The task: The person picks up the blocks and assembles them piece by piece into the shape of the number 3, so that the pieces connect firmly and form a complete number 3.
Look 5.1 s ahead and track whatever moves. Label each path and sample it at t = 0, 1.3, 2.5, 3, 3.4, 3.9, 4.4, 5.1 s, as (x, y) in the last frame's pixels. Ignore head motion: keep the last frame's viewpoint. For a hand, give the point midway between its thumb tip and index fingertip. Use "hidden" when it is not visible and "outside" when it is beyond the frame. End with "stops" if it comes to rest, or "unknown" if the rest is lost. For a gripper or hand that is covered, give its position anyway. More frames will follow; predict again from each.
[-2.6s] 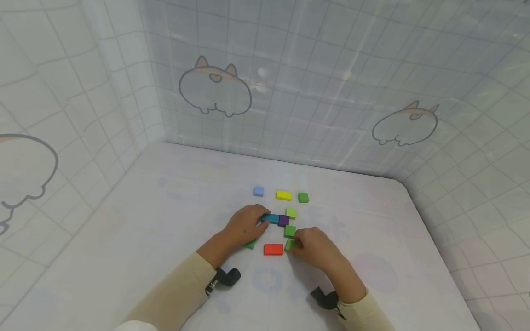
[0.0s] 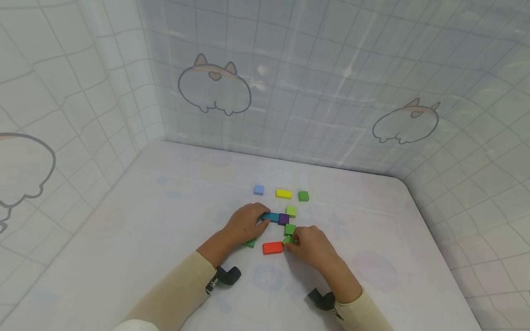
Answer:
left hand: (263, 218) (264, 218) (263, 252) stops

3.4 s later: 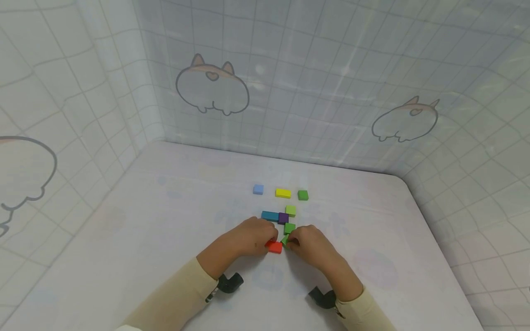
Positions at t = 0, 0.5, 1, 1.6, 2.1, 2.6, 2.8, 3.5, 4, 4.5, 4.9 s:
left hand: (262, 250) (262, 251) (261, 252) (260, 252) (261, 252) (248, 245) (244, 244) (244, 244) (246, 246) stops
right hand: (280, 249) (280, 249) (279, 250) (279, 250) (279, 250) (275, 247) (272, 250) (269, 252) stops

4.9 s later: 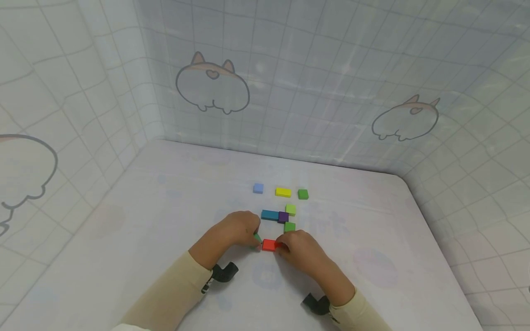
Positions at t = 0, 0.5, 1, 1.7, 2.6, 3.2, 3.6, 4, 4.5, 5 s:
left hand: (248, 247) (249, 246) (249, 246) (249, 246) (247, 217) (251, 203) (255, 203) (258, 204) (264, 213) (264, 219)
right hand: (269, 251) (269, 251) (269, 251) (269, 251) (292, 226) (302, 205) (302, 197) (299, 195) (293, 194) (291, 197)

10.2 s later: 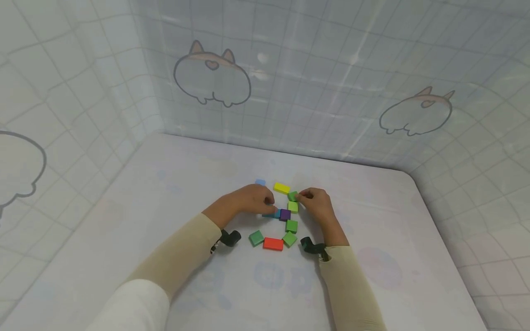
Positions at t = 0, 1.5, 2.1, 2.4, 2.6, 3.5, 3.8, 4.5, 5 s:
left hand: (267, 211) (272, 189) (272, 189) (272, 191) (273, 191) (274, 192) (273, 189) (259, 186) (256, 187)

